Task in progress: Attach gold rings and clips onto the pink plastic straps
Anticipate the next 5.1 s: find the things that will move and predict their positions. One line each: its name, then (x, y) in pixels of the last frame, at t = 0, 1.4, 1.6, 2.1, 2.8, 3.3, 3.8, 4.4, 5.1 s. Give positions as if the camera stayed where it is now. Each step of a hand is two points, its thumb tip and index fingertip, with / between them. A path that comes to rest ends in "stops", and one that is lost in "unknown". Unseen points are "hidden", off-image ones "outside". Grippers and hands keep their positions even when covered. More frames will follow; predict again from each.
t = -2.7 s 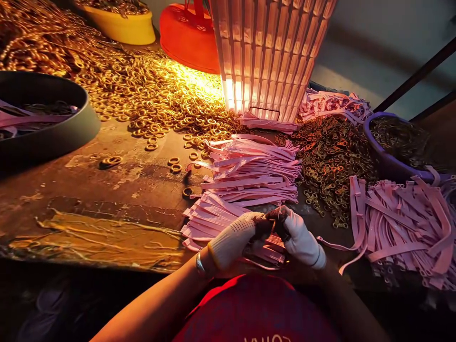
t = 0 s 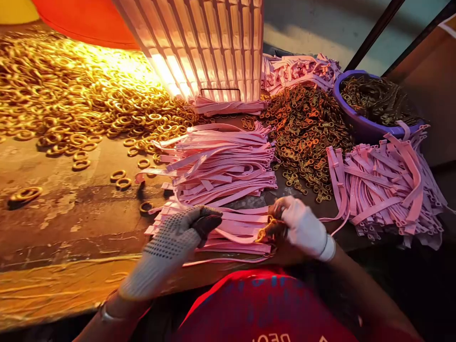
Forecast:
handful of metal clips: (274, 219) (264, 222) (259, 222) (256, 206) (249, 218) (252, 217) (266, 217) hidden hidden
pink plastic strap: hidden hidden hidden (231, 177) (230, 220) (238, 227) (231, 221) hidden hidden
left hand: (221, 217)/(218, 222) (253, 234)/(245, 241) (246, 224)/(241, 234) (220, 181)/(225, 180) (233, 222)/(234, 231) (238, 232)/(235, 246) (209, 228)/(209, 231) (226, 215)/(238, 219) (237, 238)/(239, 237)
right hand: (272, 220)/(275, 216) (257, 232)/(263, 234) (251, 232)/(259, 229) (254, 213)/(246, 210) (252, 223)/(254, 229) (251, 232)/(253, 228) (263, 229)/(264, 224) (302, 196)/(299, 195) (247, 239)/(234, 227)

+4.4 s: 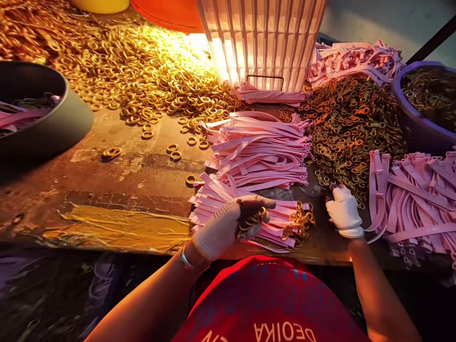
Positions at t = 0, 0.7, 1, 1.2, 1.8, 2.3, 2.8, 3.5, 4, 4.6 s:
pink plastic strap: hidden hidden hidden hidden hidden hidden (300, 172) (269, 198) (273, 197) (276, 196)
handful of metal clips: hidden (288, 217) (290, 212) (291, 211) (294, 205) (307, 184) (316, 186) (282, 194) (288, 193) (285, 204)
left hand: (263, 200)/(271, 206) (275, 224)/(274, 224) (268, 241)/(276, 232) unknown
right hand: (331, 198)/(328, 197) (280, 228)/(271, 213) unknown

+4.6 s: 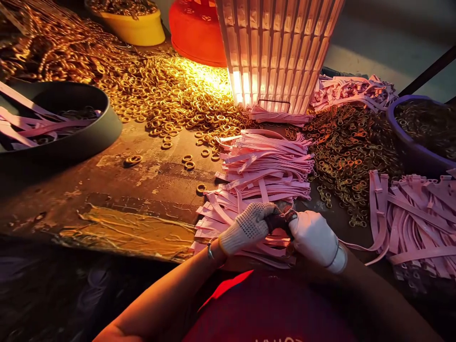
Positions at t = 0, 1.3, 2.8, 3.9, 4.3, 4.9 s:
handful of gold rings: hidden (261, 230) (265, 239) hidden hidden hidden
left hand: (282, 218)/(282, 224) (274, 215)/(279, 217) (280, 218)/(276, 230) (279, 195)/(282, 195) (287, 177)/(278, 172) (256, 181)/(260, 179)

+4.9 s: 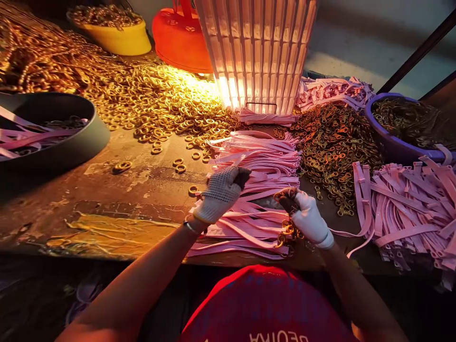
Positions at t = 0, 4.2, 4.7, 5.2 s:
left hand: (245, 176)/(249, 175) (259, 212)/(268, 213) (271, 216)/(280, 216) (261, 197)/(279, 209)

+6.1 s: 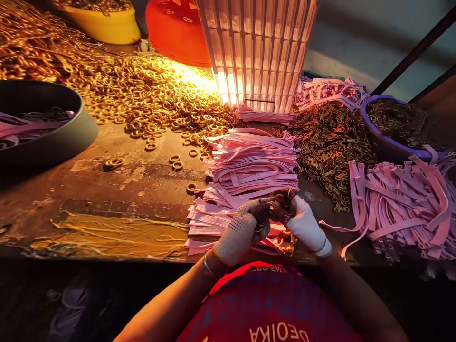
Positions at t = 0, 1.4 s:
left hand: (272, 209)/(278, 213) (277, 205)/(270, 218)

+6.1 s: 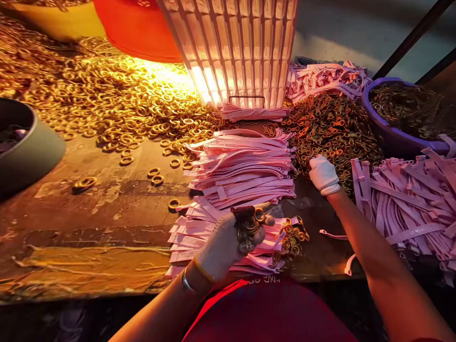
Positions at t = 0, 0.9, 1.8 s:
handful of gold rings: (249, 228) (253, 260) hidden
handful of metal clips: hidden (275, 216) (283, 208)
left hand: (256, 211)/(266, 215) (267, 228)/(262, 239) (270, 155)/(272, 157)
right hand: (315, 166)/(311, 166) (283, 237)/(272, 229) (277, 214)/(274, 218)

